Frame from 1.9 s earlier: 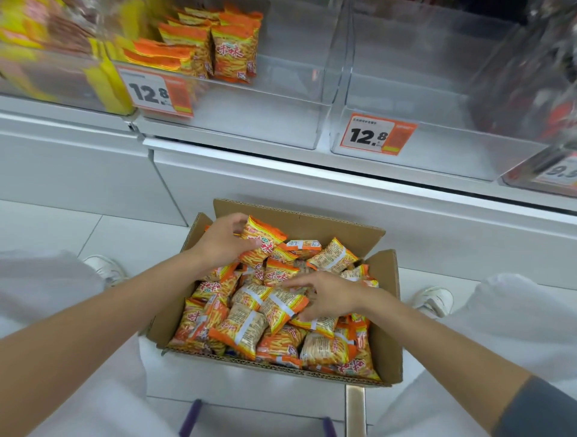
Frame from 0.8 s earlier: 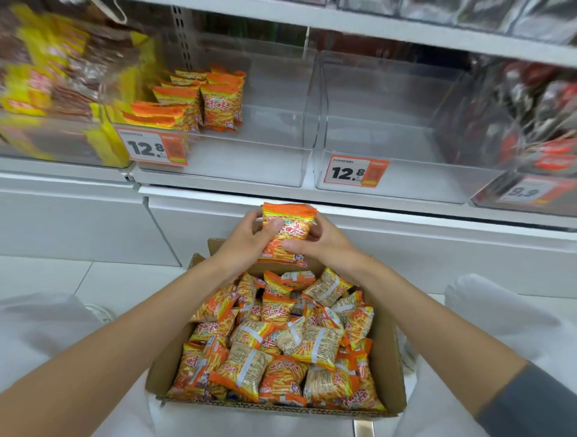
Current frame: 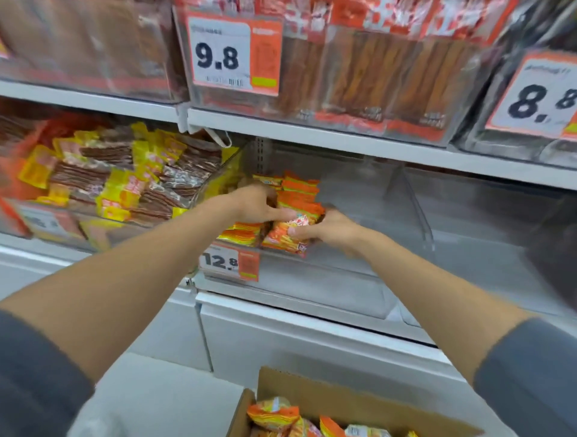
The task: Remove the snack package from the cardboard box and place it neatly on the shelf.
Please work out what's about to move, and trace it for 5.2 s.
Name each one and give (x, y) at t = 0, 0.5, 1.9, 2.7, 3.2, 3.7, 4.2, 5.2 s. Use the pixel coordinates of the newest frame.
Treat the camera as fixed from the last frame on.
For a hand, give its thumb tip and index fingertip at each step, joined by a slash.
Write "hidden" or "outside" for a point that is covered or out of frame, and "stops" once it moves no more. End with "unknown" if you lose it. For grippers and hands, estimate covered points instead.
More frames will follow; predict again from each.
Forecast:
orange snack packet: (293, 227) (283, 233) (292, 228) stops
orange snack packet: outside outside outside outside (274, 409) (288, 423) (303, 397) hidden
orange snack packet: outside outside outside outside outside outside (356, 408) (295, 232)
left hand: (302, 218)/(276, 207) (276, 224)/(279, 207) (314, 396)/(310, 388) (255, 397)/(248, 382) (276, 412)/(260, 392) (291, 425)/(279, 397) (302, 381)/(296, 362) (297, 233)/(268, 219)
right hand: (289, 236)/(292, 218) (283, 248)/(293, 207) outside/(375, 416) outside/(294, 430) outside outside (370, 369)/(364, 371) (294, 244)/(300, 233)

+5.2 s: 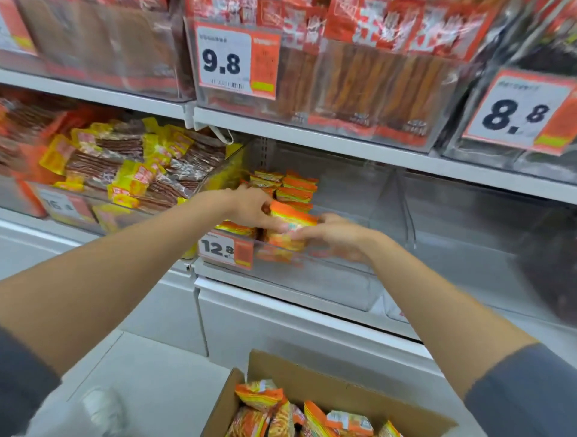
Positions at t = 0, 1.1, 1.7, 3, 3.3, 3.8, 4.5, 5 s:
orange snack packet: (288, 226) (271, 254) stops
orange snack packet: (350, 423) (350, 423) (350, 423) (310, 400) (289, 384) (291, 380) (305, 322) (322, 238)
orange snack packet: (316, 420) (316, 420) (316, 420) (316, 420) (316, 420) (333, 420) (336, 326) (346, 193)
left hand: (291, 227)/(266, 214) (275, 228)/(275, 218) (286, 409)/(292, 409) (316, 436)/(304, 381) (295, 413)/(277, 374) (302, 394)/(297, 376) (340, 326)/(332, 316) (319, 186)/(305, 185)
right hand: (287, 237)/(295, 228) (301, 232)/(297, 221) outside/(363, 422) (337, 436)/(345, 369) (336, 430)/(337, 404) (355, 413)/(353, 418) (358, 325)/(356, 292) (337, 192)/(351, 198)

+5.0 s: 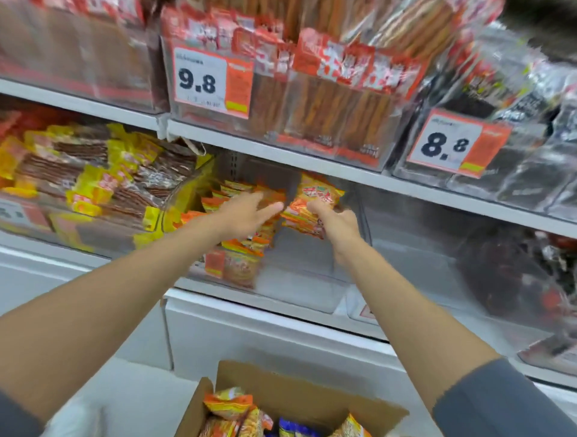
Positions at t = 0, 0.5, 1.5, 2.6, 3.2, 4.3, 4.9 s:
orange snack packet: (291, 245) (301, 200) stops
orange snack packet: (312, 205) (298, 213) stops
orange snack packet: (253, 423) hidden hidden (247, 436) (263, 407) (254, 385) (277, 324)
orange snack packet: (229, 403) (229, 403) (229, 403) (229, 403) hidden (286, 391) (301, 332)
left hand: (288, 198)/(274, 196) (265, 219)/(265, 205) (264, 218)/(265, 206) (217, 394)/(222, 386) (263, 402)/(257, 394) (267, 358)/(269, 363) (304, 320)/(298, 309)
right hand: (304, 204)/(316, 209) (279, 215)/(293, 208) (292, 220)/(305, 206) (256, 424)/(267, 425) (280, 427)/(268, 401) (306, 369)/(303, 376) (303, 347)/(304, 320)

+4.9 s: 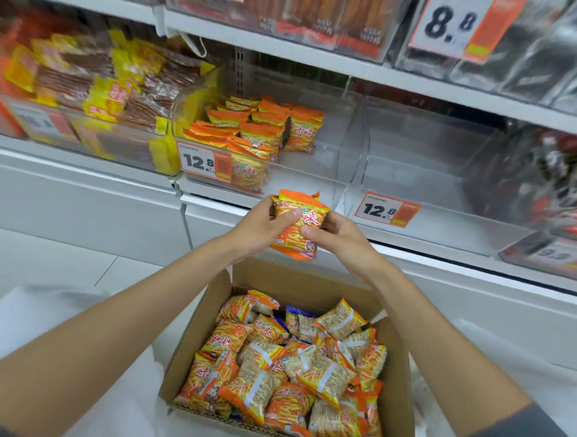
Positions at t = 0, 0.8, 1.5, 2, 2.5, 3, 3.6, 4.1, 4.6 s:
orange snack packet: (279, 216) hidden hidden hidden hidden (300, 129) stops
orange snack packet: (300, 224) (303, 152) (295, 145) stops
orange snack packet: (335, 350) (335, 350) (335, 350) (335, 350) (335, 350) (335, 350) (329, 306) (299, 312) (302, 291)
orange snack packet: (325, 378) (325, 378) (325, 378) (325, 378) (325, 378) (325, 378) (325, 378) (322, 374) (338, 302)
left hand: (301, 209)/(297, 204) (301, 140)/(297, 125) (294, 139)/(298, 123) (295, 138)/(297, 122) (294, 170)/(290, 170) (301, 304)/(299, 300) (326, 309)/(325, 287) (302, 315)/(283, 285) (311, 287)/(299, 270)
right hand: (299, 229)/(302, 214) (298, 159)/(307, 152) (294, 157)/(312, 137) (294, 152)/(316, 123) (318, 184)/(313, 174) (338, 335)/(340, 330) (346, 284)/(337, 278) (310, 383)/(311, 344) (344, 280)/(339, 282)

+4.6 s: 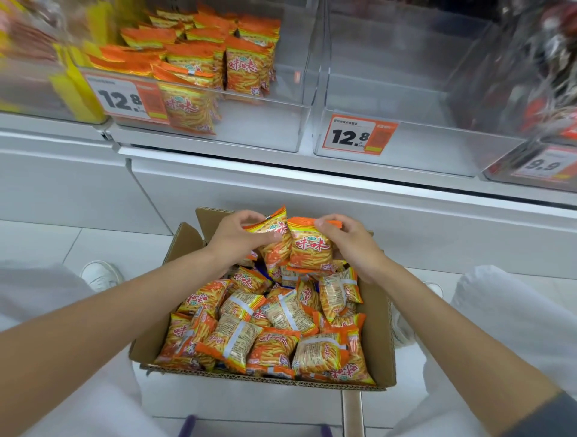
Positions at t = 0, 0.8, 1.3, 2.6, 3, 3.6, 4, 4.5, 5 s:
orange snack packet: (273, 239) (249, 169) hidden hidden hidden (234, 69) stops
orange snack packet: (311, 245) (274, 182) (252, 57) (238, 90) stops
orange snack packet: (337, 294) (337, 294) (337, 294) (337, 294) (337, 294) (333, 300) (312, 295) (293, 252) (253, 255)
left hand: (280, 233)/(268, 217) (277, 175)/(257, 151) (256, 41)/(231, 44) (229, 81)/(236, 50) (247, 109)/(244, 101) (277, 244)/(278, 240) (273, 258)/(281, 253) (295, 243)/(289, 247) (260, 249)/(245, 244)
right hand: (315, 221)/(311, 225) (276, 184)/(280, 160) (249, 60)/(254, 56) (233, 86)/(246, 55) (276, 126)/(268, 114) (320, 292)/(323, 277) (300, 301)/(321, 293) (297, 248)/(299, 234) (287, 308)/(292, 296)

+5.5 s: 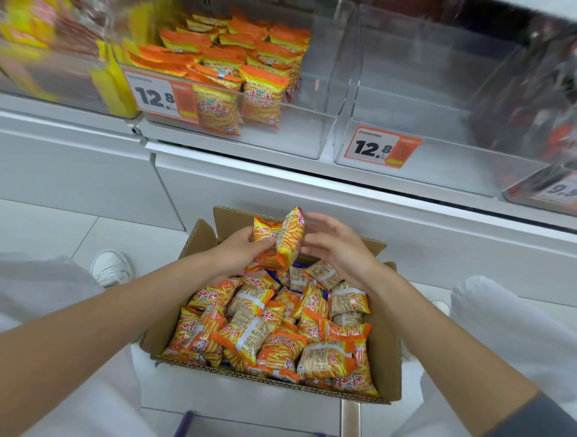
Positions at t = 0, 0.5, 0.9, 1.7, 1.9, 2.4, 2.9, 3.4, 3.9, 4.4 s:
orange snack packet: (265, 240) (264, 229) (258, 203) (247, 41) (241, 54) (229, 71) (237, 66) (244, 60) (243, 65) (244, 68)
orange snack packet: (290, 236) (292, 228) (298, 214) (289, 63) (280, 72) (264, 98) (259, 111) (258, 114) (260, 117) (260, 119)
left hand: (278, 239)/(278, 238) (278, 207)/(290, 225) (283, 216)/(278, 207) (271, 30)/(274, 40) (267, 53)/(272, 56) (251, 80)/(250, 89) (262, 78)/(261, 88) (253, 97)/(264, 81) (254, 99)/(264, 63) (255, 99)/(257, 68)
right hand: (303, 238)/(301, 219) (294, 229)/(311, 208) (296, 216)/(317, 174) (290, 76)/(289, 27) (280, 83)/(278, 39) (263, 98)/(253, 86) (257, 97)/(264, 86) (263, 100)/(277, 98) (267, 91)/(280, 57) (268, 91)/(269, 71)

